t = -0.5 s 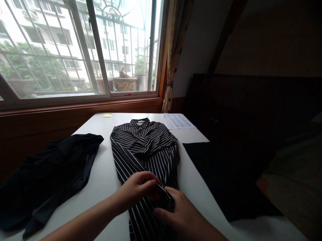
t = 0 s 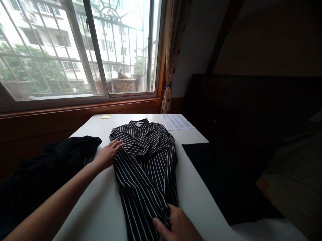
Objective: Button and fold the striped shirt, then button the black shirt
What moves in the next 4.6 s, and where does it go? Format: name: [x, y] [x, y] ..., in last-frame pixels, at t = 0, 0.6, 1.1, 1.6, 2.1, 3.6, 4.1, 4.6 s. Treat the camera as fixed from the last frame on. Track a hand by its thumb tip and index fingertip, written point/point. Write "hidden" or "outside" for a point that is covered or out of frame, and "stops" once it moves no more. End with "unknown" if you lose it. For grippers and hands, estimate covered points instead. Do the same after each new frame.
black shirt with white stripes: [147, 171] [152, 170] [160, 191] [163, 193] [161, 193] [155, 190] stops
left hand: [113, 153]/[125, 146] [106, 161]/[118, 159] outside [111, 181]/[116, 170] [104, 188]/[114, 176] outside/[195, 222] stops
right hand: [154, 220]/[158, 222] [189, 210]/[187, 213] [228, 184]/[221, 184] [233, 198]/[229, 190] [231, 212]/[224, 201] [239, 176]/[240, 177] [272, 194]/[274, 198] unknown

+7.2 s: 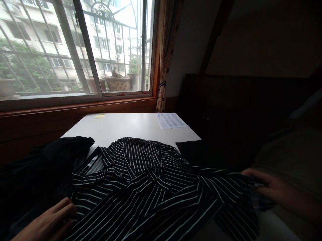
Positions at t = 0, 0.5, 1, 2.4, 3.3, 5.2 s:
black shirt with white stripes: [158, 190] [160, 188] [159, 187] [158, 186] [158, 182] [160, 187]
right hand: [248, 188]/[240, 182] [236, 155]/[230, 152] [234, 158]/[229, 155] [226, 162]/[230, 164] [206, 140]/[207, 139] [222, 157]/[221, 155]

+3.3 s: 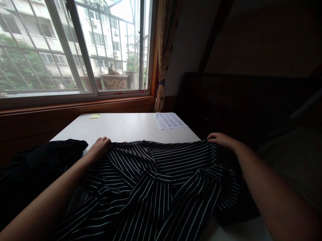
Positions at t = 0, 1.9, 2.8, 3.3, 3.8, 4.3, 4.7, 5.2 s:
left hand: [111, 145]/[111, 146] [106, 210]/[105, 209] [107, 144]/[106, 144] [105, 143]/[106, 143] stops
right hand: [206, 141]/[208, 141] [224, 160]/[222, 158] [199, 133]/[200, 133] [201, 142]/[198, 139] [196, 141]/[195, 140] [199, 137]/[199, 138] [202, 142]/[203, 146] [210, 152]/[213, 156]

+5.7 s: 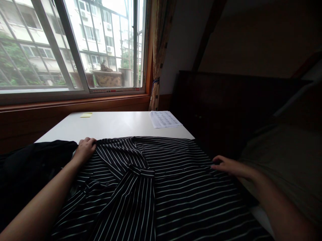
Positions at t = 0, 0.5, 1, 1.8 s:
right hand: [211, 164]/[213, 163] [223, 171]/[217, 163] [205, 161]/[207, 157] [185, 137]/[184, 136]

